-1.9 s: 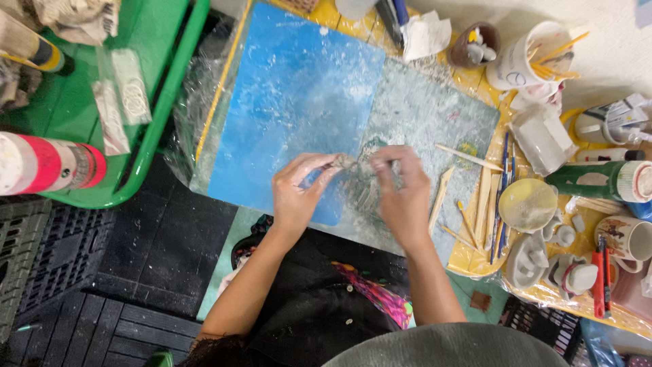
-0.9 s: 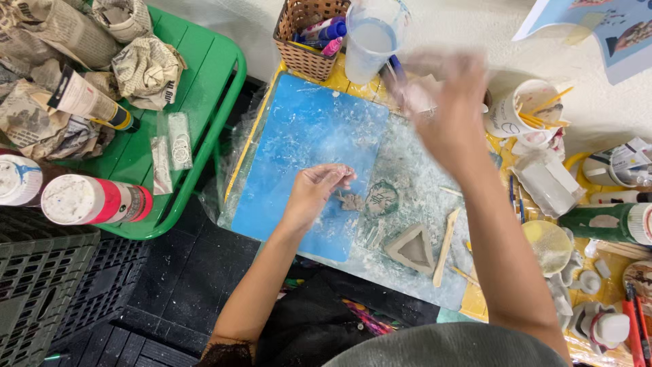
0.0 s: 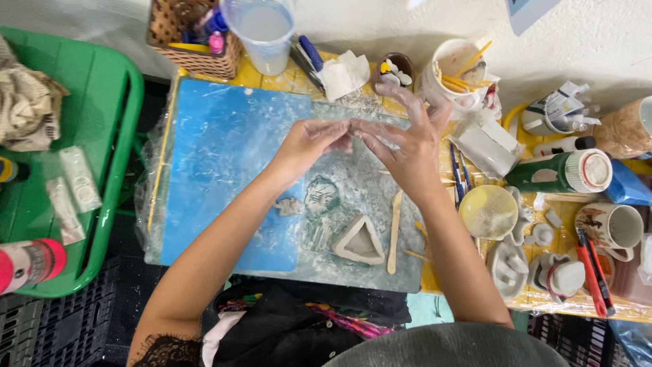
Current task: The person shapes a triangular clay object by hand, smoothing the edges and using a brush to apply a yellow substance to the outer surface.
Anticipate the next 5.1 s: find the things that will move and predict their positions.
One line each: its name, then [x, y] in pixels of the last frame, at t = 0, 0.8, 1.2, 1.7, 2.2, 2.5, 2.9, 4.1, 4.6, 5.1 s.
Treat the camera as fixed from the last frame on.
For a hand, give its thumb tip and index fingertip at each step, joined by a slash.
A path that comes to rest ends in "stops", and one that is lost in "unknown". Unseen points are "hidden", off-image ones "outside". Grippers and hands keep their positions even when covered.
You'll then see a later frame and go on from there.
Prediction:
small hand-shaped piece of grey clay: [351, 127] [357, 150] [356, 144] [357, 146] [347, 135] [342, 132] [348, 149] [338, 132] [335, 131] [344, 141]
rough lump of spare clay: [288, 207] [288, 207] [288, 207] [288, 207] [288, 207] [288, 207] [288, 207] [277, 205] [272, 200] [271, 197]
left hand: [343, 126]/[356, 127] [350, 155]/[354, 151] [351, 152]/[356, 146] [354, 146]/[360, 146] [340, 136]/[354, 129] [336, 132]/[353, 130] [340, 149]/[351, 145] [335, 130]/[355, 133] [331, 130]/[354, 134] [342, 143]/[356, 135]
right hand: [363, 140]/[356, 123] [365, 157]/[364, 144] [368, 146]/[362, 136] [341, 105]/[339, 80] unknown

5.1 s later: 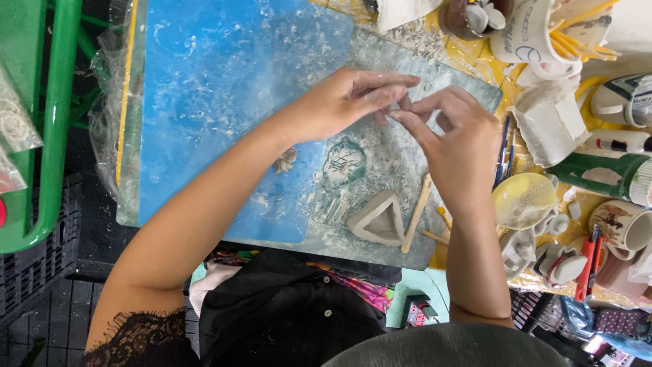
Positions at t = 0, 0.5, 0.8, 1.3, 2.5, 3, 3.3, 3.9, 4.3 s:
small hand-shaped piece of grey clay: [401, 95] [400, 102] [402, 102] [404, 110] [398, 110] [391, 124] [395, 113] [395, 113] [402, 99]
left hand: [401, 101]/[418, 85] [399, 107]/[411, 99] [397, 111]/[413, 97] [396, 102]/[403, 78] [392, 109]/[401, 105] [384, 127]/[390, 121] [385, 111]/[391, 110] [388, 116]/[403, 109] [386, 96]/[398, 90]
right hand: [402, 114]/[417, 111] [390, 110]/[425, 101] [386, 117]/[419, 87] [398, 119]/[412, 103] [401, 118]/[420, 97] [376, 142]/[405, 119] [386, 131]/[409, 103] [392, 131]/[414, 111] [398, 120]/[413, 104]

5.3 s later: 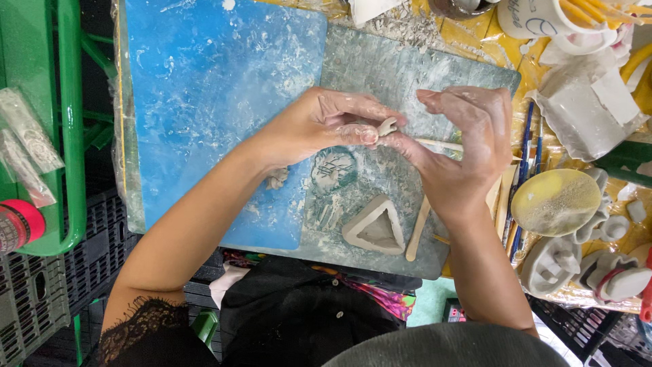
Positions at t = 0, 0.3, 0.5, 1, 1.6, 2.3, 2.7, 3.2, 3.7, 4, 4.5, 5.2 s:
small hand-shaped piece of grey clay: [387, 126] [376, 135] [379, 131] [386, 129] [385, 115] [382, 122] [382, 121] [383, 150] [380, 132] [381, 135] [399, 130] [382, 144]
left hand: [377, 142]/[398, 120] [370, 145]/[386, 130] [373, 141]/[384, 128] [373, 134]/[391, 116] [376, 126]/[393, 106] [370, 126]/[387, 110] [370, 122]/[396, 97] [375, 142]/[400, 116] [373, 142]/[387, 126] [374, 143]/[385, 131] [371, 116]/[404, 95] [370, 157]/[376, 140]
right hand: [380, 138]/[424, 105] [377, 143]/[399, 125] [373, 148]/[393, 124] [385, 132]/[402, 117] [388, 117]/[393, 105] [375, 140]/[391, 109] [385, 141]/[395, 120] [382, 153]/[396, 133] [377, 152]/[388, 114] [376, 149]/[388, 118] [397, 127]/[409, 117] [391, 169]/[379, 139]

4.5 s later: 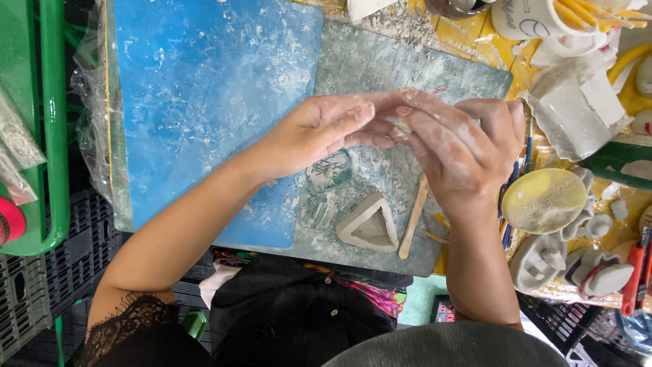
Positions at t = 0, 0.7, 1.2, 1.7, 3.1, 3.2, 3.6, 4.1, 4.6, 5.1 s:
small hand-shaped piece of grey clay: [400, 128] [383, 143] [371, 139] [375, 139] [366, 131] [372, 133] [393, 147] [389, 138] [406, 135] [373, 135]
left hand: [372, 114]/[405, 93] [370, 156]/[377, 138] [372, 160]/[383, 128] [368, 159]/[385, 132] [361, 151]/[378, 121] [365, 153]/[378, 127] [369, 164]/[391, 150] [362, 140]/[375, 124] [359, 156]/[368, 90] [369, 154]/[377, 120]
right hand: [398, 126]/[410, 115] [391, 169]/[379, 138] [377, 146]/[371, 132] [379, 142]/[364, 136] [379, 142]/[360, 121] [381, 146]/[362, 121] [379, 142]/[372, 138] [384, 162]/[362, 117] [391, 138]/[382, 123] [385, 147]/[355, 119]

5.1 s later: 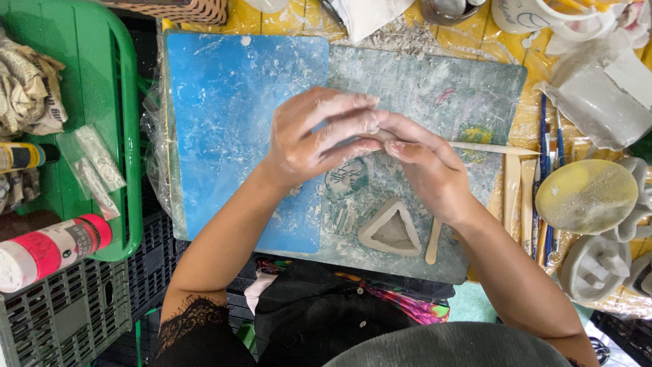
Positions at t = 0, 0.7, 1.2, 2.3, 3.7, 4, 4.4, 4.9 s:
small hand-shaped piece of grey clay: [381, 136] [372, 154] [370, 151] [375, 140] [453, 214] [434, 277] [414, 278] [399, 273]
left hand: [380, 152]/[376, 119] [377, 163]/[384, 134] [381, 162]/[383, 132] [379, 150]/[382, 119] [392, 197]/[406, 158] [398, 235]/[403, 209] [389, 275]/[394, 253] [389, 275]/[397, 253]
right hand: [394, 146]/[366, 125] [378, 155]/[374, 143] [377, 150]/[374, 144] [378, 138]/[377, 132] [451, 219]/[448, 214] [437, 274]/[441, 268] [419, 278]/[420, 276] [402, 278]/[411, 274]

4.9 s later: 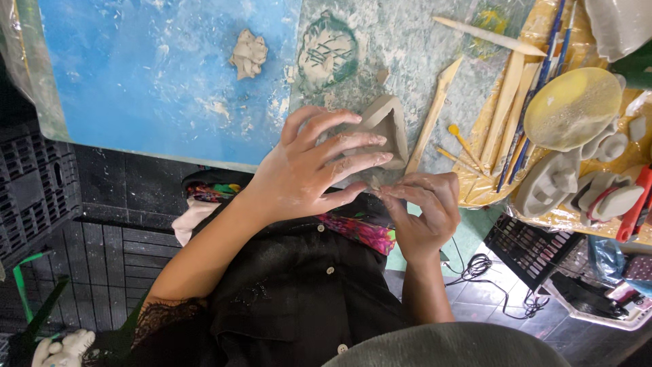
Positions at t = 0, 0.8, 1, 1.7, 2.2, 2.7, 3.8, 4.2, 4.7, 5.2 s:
small hand-shaped piece of grey clay: [374, 186] [390, 198] [384, 202] [379, 212] [373, 199] [373, 179] [380, 212] [381, 216] [379, 170] [371, 164]
left hand: [363, 188]/[385, 157] [369, 206]/[370, 184] [371, 214]/[376, 194] [365, 220]/[371, 206] [370, 214]/[371, 187] [364, 185]/[363, 170] [373, 221]/[379, 206] [370, 222]/[375, 208] [370, 176]/[383, 152] [359, 165]/[394, 132]
right hand: [375, 191]/[390, 186] [393, 202]/[413, 192] [383, 205]/[397, 196] [369, 222]/[389, 206] [371, 202]/[385, 194] [370, 184]/[387, 178] [372, 211]/[394, 203] [372, 220]/[391, 207] [372, 175]/[394, 171] [371, 169]/[387, 168]

